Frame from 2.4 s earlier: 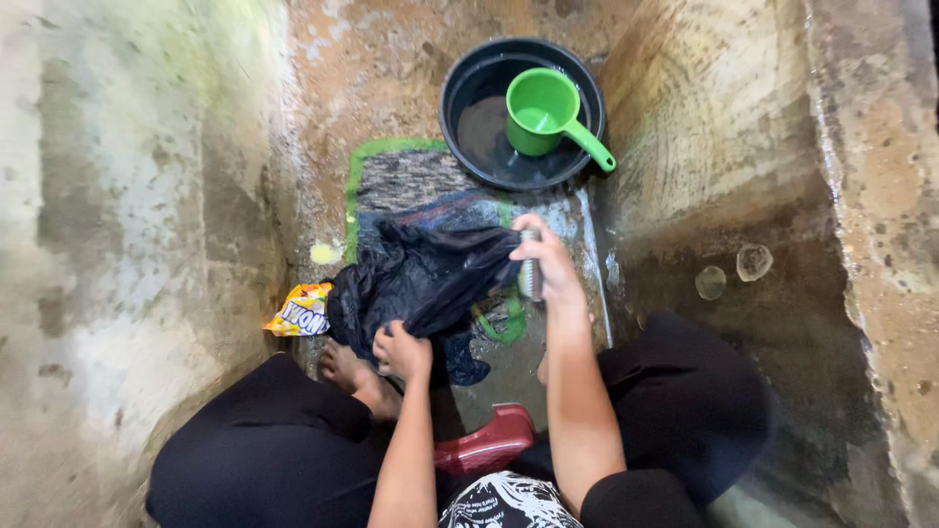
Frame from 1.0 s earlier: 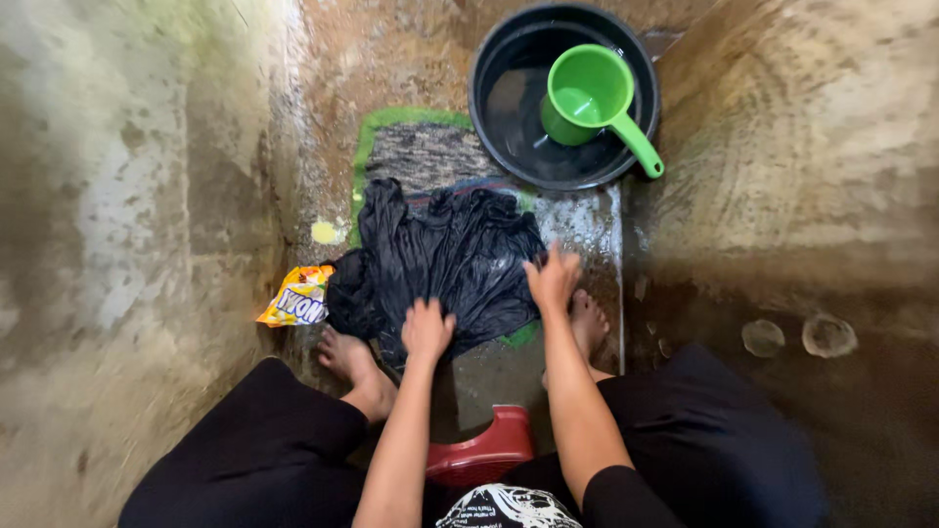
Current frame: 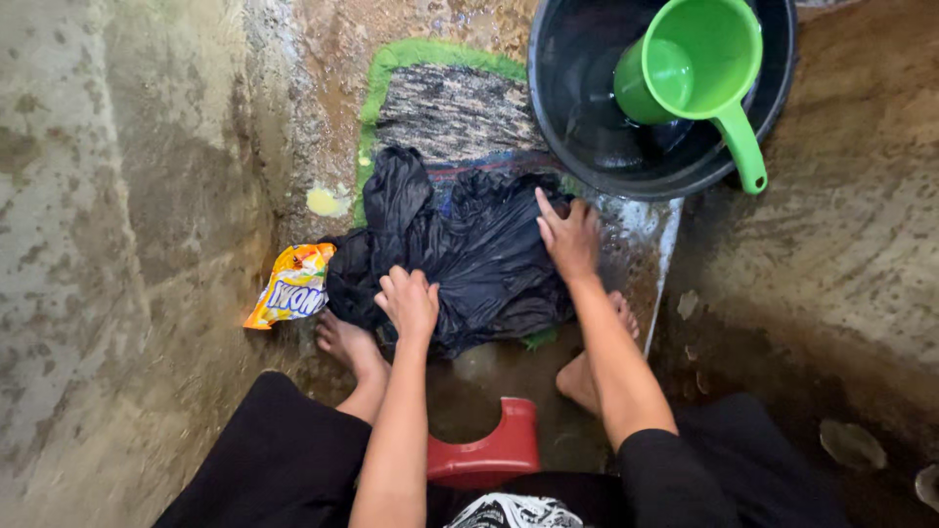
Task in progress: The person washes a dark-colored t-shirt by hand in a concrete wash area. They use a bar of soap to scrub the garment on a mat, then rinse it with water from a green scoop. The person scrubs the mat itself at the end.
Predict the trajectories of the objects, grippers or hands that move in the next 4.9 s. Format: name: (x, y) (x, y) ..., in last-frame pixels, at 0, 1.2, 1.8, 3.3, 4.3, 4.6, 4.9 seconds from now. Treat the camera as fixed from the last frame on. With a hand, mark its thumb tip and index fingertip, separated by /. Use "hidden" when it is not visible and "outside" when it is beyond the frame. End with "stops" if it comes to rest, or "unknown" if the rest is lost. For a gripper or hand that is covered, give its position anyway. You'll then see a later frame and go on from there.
dark wet t-shirt: (469, 257) (485, 255) (482, 247) (476, 292) (483, 322) (481, 299) (483, 279)
brown scrub brush: (565, 210) hidden (470, 266) (504, 238) (562, 275) (556, 224) (546, 253)
left hand: (436, 283)/(424, 282) (435, 290)/(419, 283) (434, 290)/(418, 283) (452, 276)/(444, 241) (431, 333)/(417, 329) (411, 289)/(394, 278) (452, 299)/(401, 260)
right hand: (539, 219)/(540, 187) (458, 275)/(476, 264) (451, 284)/(444, 253) (494, 253)/(503, 219) (568, 299)/(555, 276) (545, 241)/(564, 209) (529, 243)/(555, 229)

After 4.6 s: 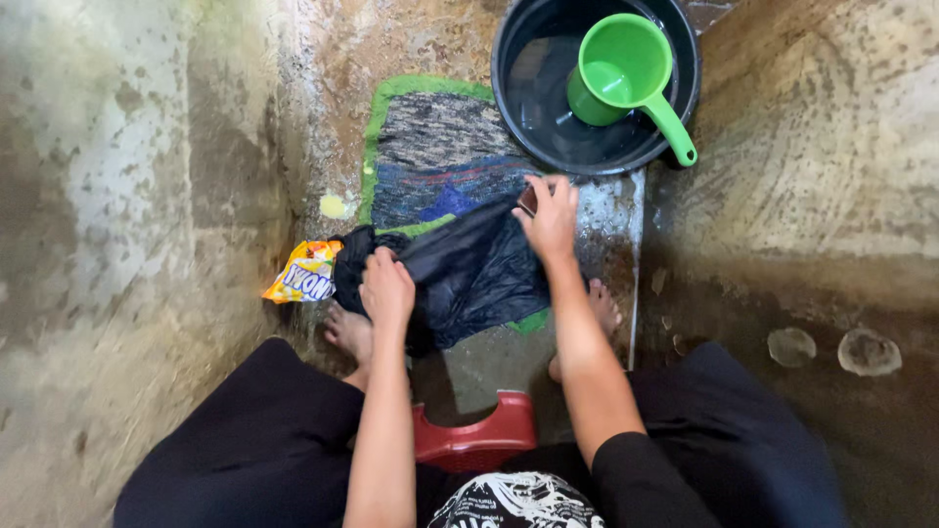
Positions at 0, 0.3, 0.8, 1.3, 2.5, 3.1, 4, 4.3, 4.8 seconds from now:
dark wet t-shirt: (469, 271) (471, 261) (469, 262) (475, 258) (498, 251) (496, 248) (490, 256) (495, 261) (473, 279)
brown scrub brush: (528, 199) (527, 238) (534, 203) (540, 207) (462, 244) (454, 252) (548, 208) (546, 261) (539, 227)
left hand: (407, 267)/(391, 260) (444, 278)/(397, 243) (445, 285)/(387, 245) (445, 284)/(389, 245) (442, 288)/(392, 248) (442, 287)/(389, 248) (455, 256)/(416, 229) (463, 226)/(456, 218) (432, 273)/(402, 247)
right hand: (521, 217)/(533, 185) (510, 229)/(532, 218) (505, 212)/(501, 183) (517, 212)/(515, 183) (445, 236)/(461, 251) (445, 269)/(436, 241) (542, 201)/(558, 186) (565, 246)/(556, 243) (478, 236)/(486, 217)

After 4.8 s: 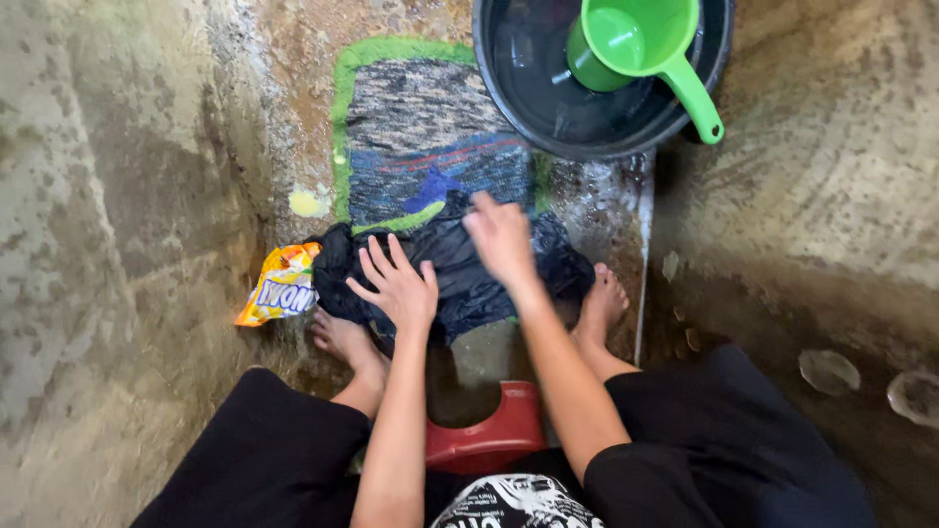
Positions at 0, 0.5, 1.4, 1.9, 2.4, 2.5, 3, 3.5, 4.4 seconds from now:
dark wet t-shirt: (469, 271) (470, 249) (481, 261) (499, 258) (516, 283) (526, 292) (523, 292) (520, 288) (505, 276)
brown scrub brush: (542, 207) (532, 165) (541, 165) (561, 177) stops
left hand: (424, 266)/(389, 241) (436, 258)/(383, 229) (436, 261)/(389, 230) (479, 286)/(471, 269) (498, 245)/(506, 246) (496, 238)/(505, 241) (484, 228)/(507, 229) (470, 233)/(497, 237) (470, 219)/(483, 242)
right hand: (473, 224)/(480, 201) (502, 185)/(507, 152) (520, 166)/(509, 141) (532, 272)/(550, 266) (523, 255)/(528, 217) (532, 256)/(523, 241) (471, 391)/(502, 390) (479, 360)/(500, 361) (463, 373)/(467, 364)

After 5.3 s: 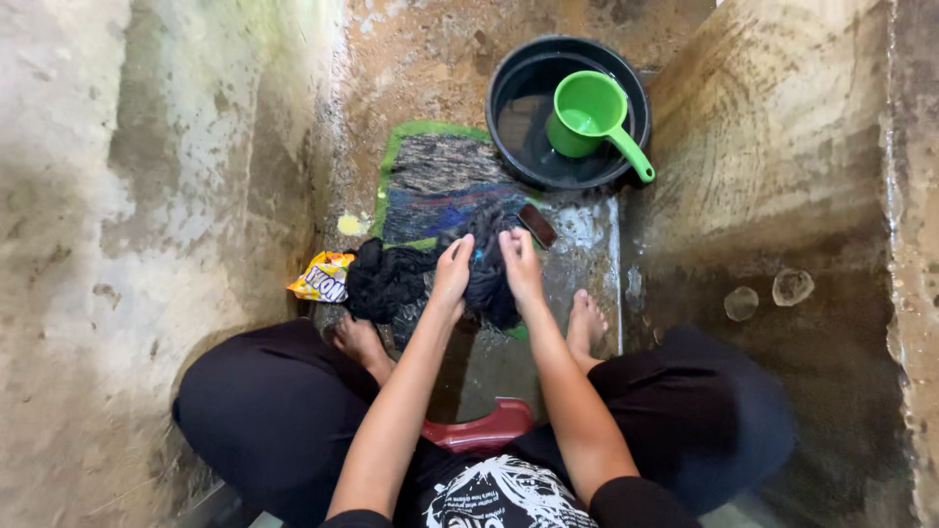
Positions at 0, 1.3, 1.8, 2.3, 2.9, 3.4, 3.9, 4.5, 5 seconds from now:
dark wet t-shirt: (489, 264) (460, 268) (467, 265) (469, 259) (448, 227) (453, 256) (458, 249) (457, 249) (471, 248)
left hand: (469, 237)/(480, 237) (442, 250)/(458, 245) (445, 245)/(460, 242) (447, 249)/(459, 251) (426, 220)/(430, 220) (421, 234)/(432, 237) (431, 229)/(442, 231) (459, 239)/(472, 240) (450, 242)/(463, 243)
right hand: (507, 227)/(510, 224) (477, 241)/(482, 237) (488, 238)/(491, 235) (484, 260)/(474, 228) (415, 271)/(429, 261) (435, 258)/(444, 265) (433, 260)/(446, 269) (476, 247)/(470, 214) (462, 235)/(465, 245)

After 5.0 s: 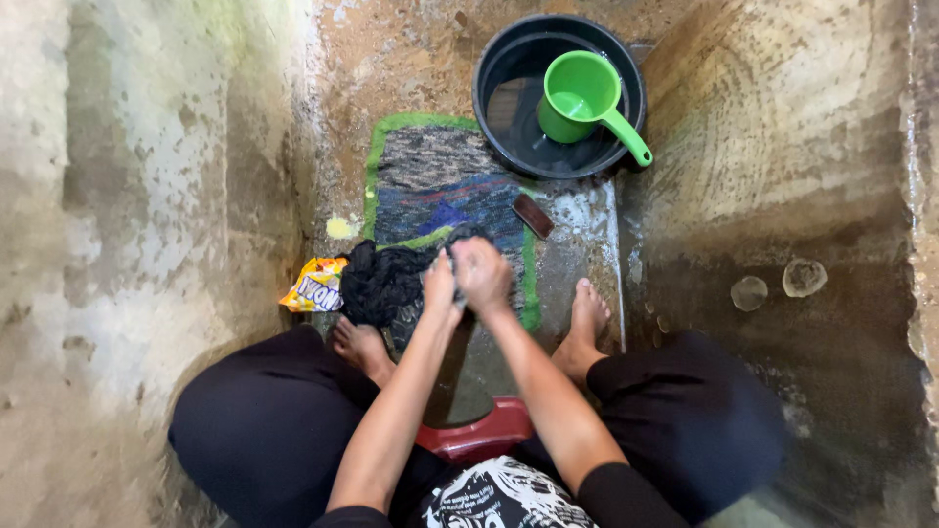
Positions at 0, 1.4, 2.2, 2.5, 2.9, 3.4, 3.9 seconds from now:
dark wet t-shirt: (462, 257) (469, 207) (466, 215) (465, 220) (483, 250) (478, 272) (469, 251)
green plastic water scoop: (580, 94) (570, 95) (547, 109) (523, 94) (539, 120) (495, 169) (549, 128)
left hand: (441, 249)/(454, 249) (441, 182)/(445, 192) (456, 233)/(460, 226) (462, 206)/(459, 215) (483, 196)/(468, 189) (478, 223)/(464, 216) (448, 240)/(439, 217)
right hand: (452, 248)/(455, 258) (573, 144)/(597, 122) (534, 156)/(533, 159) (517, 153)/(517, 154) (492, 194)/(496, 169) (484, 228)/(488, 215) (514, 183)/(525, 182)

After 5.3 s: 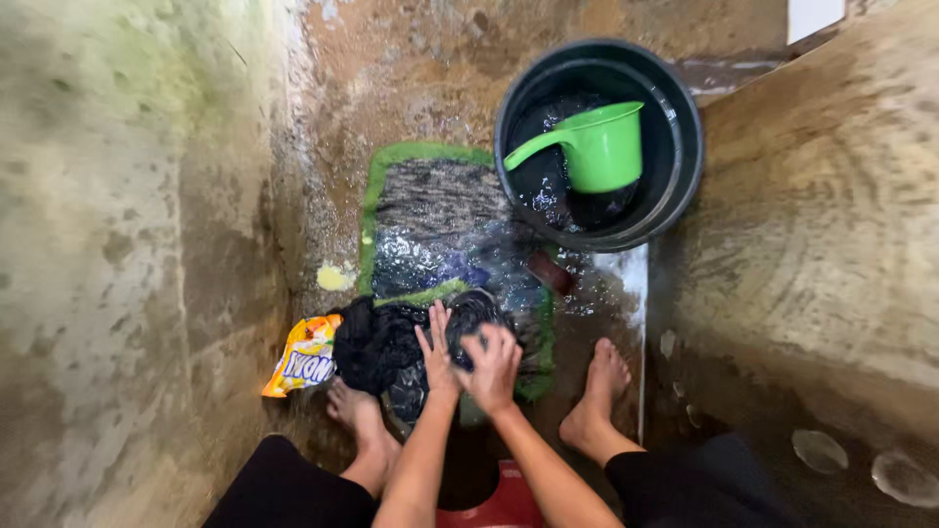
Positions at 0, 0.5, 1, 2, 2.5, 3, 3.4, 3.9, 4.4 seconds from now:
dark wet t-shirt: (475, 323) (476, 324) (488, 316) (483, 348) (514, 291) (476, 302) (476, 335) (483, 311) (485, 342)
left hand: (456, 333)/(445, 299) (450, 336)/(443, 302) (476, 295)/(458, 277) (475, 299)/(472, 302) (493, 256)/(494, 272) (479, 348)/(453, 337) (463, 335)/(446, 299) (481, 305)/(450, 276) (477, 315)/(474, 315)
right hand: (457, 348)/(464, 324) (454, 343)/(470, 331) (488, 287)/(496, 272) (487, 308)/(490, 308) (532, 280)/(536, 286) (471, 308)/(492, 279) (468, 335)/(475, 319) (485, 286)/(492, 265) (486, 332)/(494, 330)

